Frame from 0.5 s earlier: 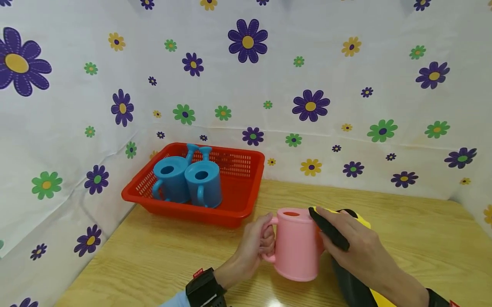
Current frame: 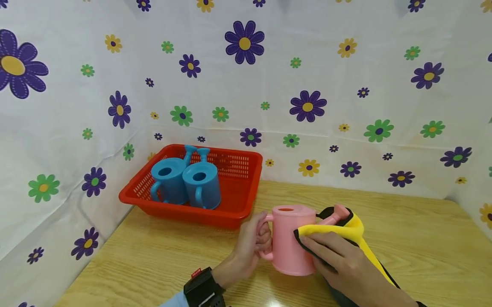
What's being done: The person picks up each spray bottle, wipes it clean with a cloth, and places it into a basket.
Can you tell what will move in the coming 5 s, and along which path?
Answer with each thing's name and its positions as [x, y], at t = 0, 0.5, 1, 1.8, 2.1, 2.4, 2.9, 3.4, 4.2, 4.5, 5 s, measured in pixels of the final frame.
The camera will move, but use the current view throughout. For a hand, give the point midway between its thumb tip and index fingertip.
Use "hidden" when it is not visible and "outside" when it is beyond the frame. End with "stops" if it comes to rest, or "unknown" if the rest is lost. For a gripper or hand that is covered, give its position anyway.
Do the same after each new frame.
pink watering can: [294, 240] [289, 234] [286, 232] [296, 246] [298, 250] [297, 247] [296, 245] [296, 248] [297, 249] [298, 250] [299, 245]
yellow and black cloth: [351, 247] [350, 258] [350, 256] [351, 256] [346, 266] [345, 266] [345, 267] [349, 264] [351, 264] [348, 265] [344, 267]
left hand: [256, 218] [250, 215] [247, 214] [256, 225] [258, 229] [256, 227] [255, 225] [256, 227] [257, 228] [257, 228] [261, 230]
right hand: [294, 246] [292, 270] [298, 274] [304, 251] [309, 242] [310, 242] [313, 242] [330, 231] [332, 228] [323, 231] [314, 241]

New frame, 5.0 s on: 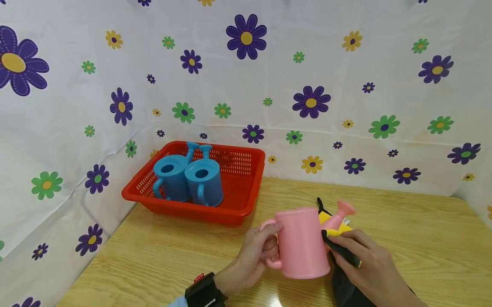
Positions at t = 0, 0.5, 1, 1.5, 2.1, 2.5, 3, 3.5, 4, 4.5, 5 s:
pink watering can: [301, 243] [297, 227] [296, 225] [294, 225] [296, 222] [297, 221] [295, 218] stops
yellow and black cloth: [347, 266] [350, 261] [358, 259] [357, 259] [358, 262] [357, 261] [358, 261] [356, 263] stops
left hand: [263, 228] [258, 221] [256, 221] [255, 219] [257, 216] stops
right hand: [317, 240] [319, 238] [297, 255] [285, 267] [284, 264] [284, 263] [293, 253] [308, 234] [310, 237] [290, 252] [287, 258]

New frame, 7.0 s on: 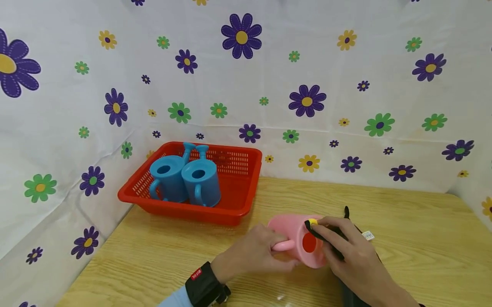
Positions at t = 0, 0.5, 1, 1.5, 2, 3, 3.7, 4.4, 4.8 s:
pink watering can: [298, 239] [296, 232] [295, 230] [296, 233] [294, 239] [292, 241] [310, 257] [308, 255] [304, 249]
yellow and black cloth: [354, 261] [355, 256] [353, 257] [349, 261] [347, 262] hidden [364, 249] [357, 247] [353, 244]
left hand: [276, 253] [276, 246] [276, 241] [273, 249] [267, 250] [263, 254] [276, 269] stops
right hand: [305, 230] [293, 259] [299, 249] [303, 227] [302, 236] unknown

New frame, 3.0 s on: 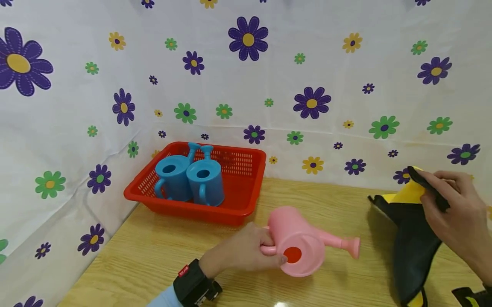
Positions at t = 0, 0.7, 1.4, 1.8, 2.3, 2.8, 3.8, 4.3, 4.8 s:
pink watering can: [296, 241] [314, 258] [312, 255] [309, 249] [313, 255] [316, 259] [307, 251] [303, 246] [306, 247]
yellow and black cloth: hidden [369, 250] [362, 247] [359, 245] [366, 249] [372, 255] [363, 250] stops
left hand: [267, 254] [280, 269] [277, 271] [278, 269] [277, 273] [280, 276] [273, 269] [271, 266] [278, 265]

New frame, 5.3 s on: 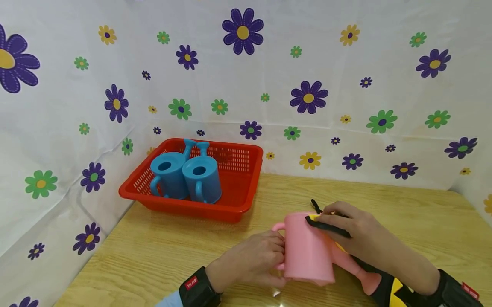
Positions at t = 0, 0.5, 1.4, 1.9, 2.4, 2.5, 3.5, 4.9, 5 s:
pink watering can: [307, 248] [307, 247] [300, 240] [302, 240] [306, 244] [308, 247] [302, 241] [293, 248] [292, 247]
yellow and black cloth: [367, 259] [369, 259] [346, 245] [348, 248] [364, 256] [368, 260] [359, 254] stops
left hand: [274, 263] [274, 262] [270, 257] [272, 257] [277, 260] [277, 261] [270, 260] [260, 253] [259, 252]
right hand: [307, 225] [311, 226] [303, 272] [307, 265] [316, 234] [318, 225] [319, 250] [335, 251] [337, 251]

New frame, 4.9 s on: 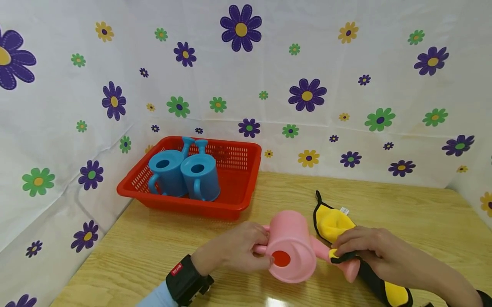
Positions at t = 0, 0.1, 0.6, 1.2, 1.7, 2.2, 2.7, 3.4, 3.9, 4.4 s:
pink watering can: [291, 246] [290, 245] [289, 247] [302, 267] [298, 265] [254, 197] [223, 169] [230, 177] [226, 181] [226, 180]
left hand: [258, 251] [257, 250] [255, 252] [263, 271] [260, 270] [239, 220] [213, 193] [213, 177] [216, 185] [217, 183]
right hand: [333, 248] [334, 248] [335, 252] [327, 253] [346, 249] stops

